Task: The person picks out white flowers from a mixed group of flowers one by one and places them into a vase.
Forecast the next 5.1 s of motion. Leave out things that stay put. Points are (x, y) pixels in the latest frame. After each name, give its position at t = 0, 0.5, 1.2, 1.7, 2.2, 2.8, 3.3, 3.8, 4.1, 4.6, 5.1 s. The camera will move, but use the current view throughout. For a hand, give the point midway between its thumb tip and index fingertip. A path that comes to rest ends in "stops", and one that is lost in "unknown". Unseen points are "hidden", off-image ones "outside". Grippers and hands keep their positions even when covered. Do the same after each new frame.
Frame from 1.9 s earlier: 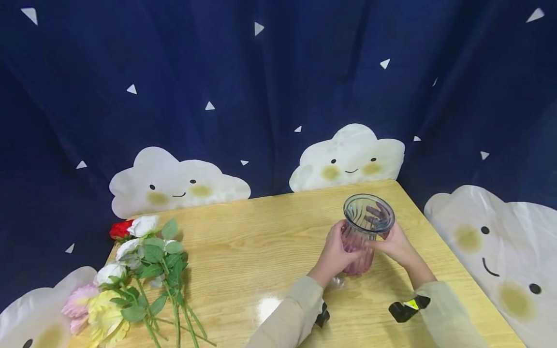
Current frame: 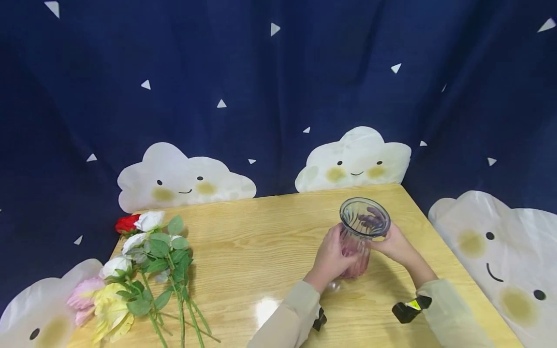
ribbed pink and blue glass vase: (359, 242) (336, 242) stops
white flower spray with two blooms and a bud: (165, 255) (165, 255) (165, 255) (165, 255) (165, 255) (166, 256) (165, 246) (184, 232) (194, 231) (205, 216) (222, 194)
single white rose with a long leafy stem: (181, 279) (181, 279) (181, 279) (181, 279) (181, 279) (181, 279) (183, 262) (198, 258) (209, 255) (230, 252) (234, 250)
left hand: (354, 237) (331, 239) (221, 254) (183, 276) (177, 301) (182, 308) (180, 298) (186, 291) (191, 285) (201, 270) (222, 244)
right hand: (367, 224) (343, 224) stops

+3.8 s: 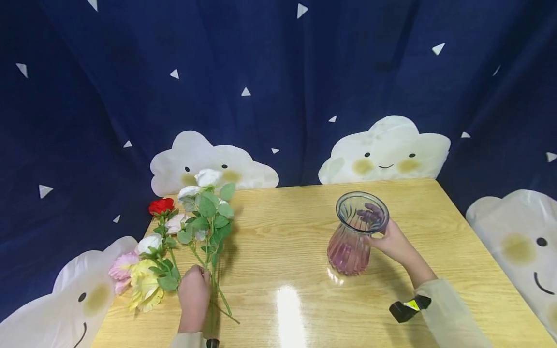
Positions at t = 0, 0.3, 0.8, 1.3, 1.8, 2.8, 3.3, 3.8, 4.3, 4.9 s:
white flower spray with two blooms and a bud: (207, 218) (216, 218) (226, 205) (242, 184) (268, 162) (324, 131) (332, 118) (327, 125) (344, 137) (382, 156)
single white rose with a long leafy stem: (218, 246) (229, 243) (249, 241) stops
left hand: (208, 274) (213, 269) (223, 255) (243, 232) (271, 215) (319, 197) (331, 190) (351, 188) (366, 194) (368, 210)

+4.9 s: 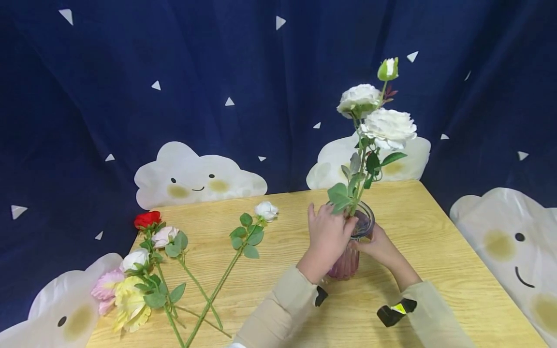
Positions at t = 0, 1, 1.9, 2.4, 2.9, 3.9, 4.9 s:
white flower spray with two blooms and a bud: (366, 159) (362, 188) stops
single white rose with a long leafy stem: (242, 247) (242, 247) (242, 247) (242, 247) (241, 249) (243, 235) (262, 193)
left hand: (355, 213) (327, 209) (259, 231) (236, 247) (230, 266) (237, 255) (256, 223)

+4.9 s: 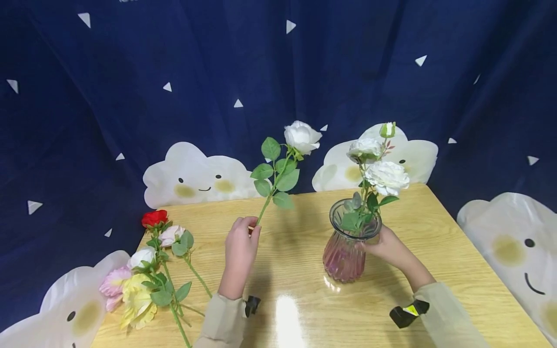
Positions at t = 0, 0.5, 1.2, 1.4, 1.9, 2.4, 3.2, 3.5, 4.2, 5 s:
single white rose with a long leafy stem: (272, 192) (292, 160) (319, 124) (322, 119) (324, 119) (334, 135) (340, 173) (338, 183) (330, 190) (330, 190)
left hand: (262, 223) (287, 195) (321, 167) (328, 163) (333, 157) (342, 173) (344, 200) (334, 209) (289, 211) (187, 268)

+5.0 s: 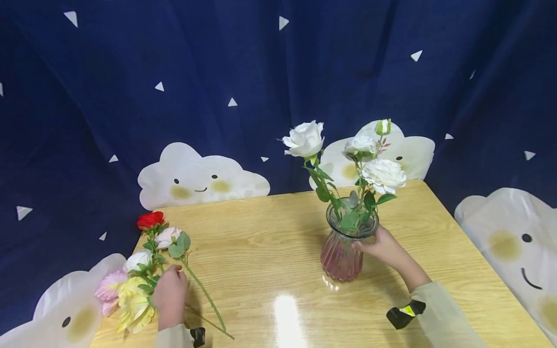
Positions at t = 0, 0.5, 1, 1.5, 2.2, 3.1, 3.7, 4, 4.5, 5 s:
single white rose with a leafy stem: (153, 283) (153, 283) (162, 293) (165, 289) (165, 262) (186, 212) (209, 193) (230, 174) (260, 157) (288, 145)
left hand: (183, 270) (171, 300) (172, 313) (174, 316) (178, 278) (203, 228) (227, 211) (248, 201) (277, 188) (306, 182)

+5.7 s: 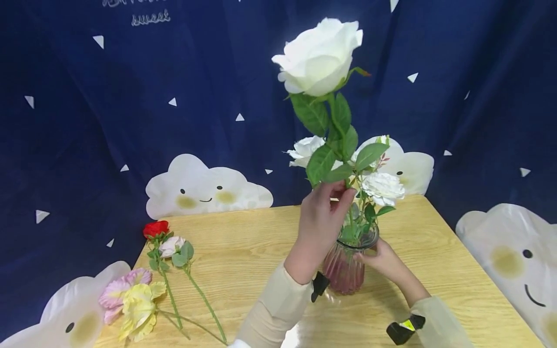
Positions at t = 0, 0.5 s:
single white rose with a leafy stem: (342, 150) (372, 177)
left hand: (354, 189) (374, 206)

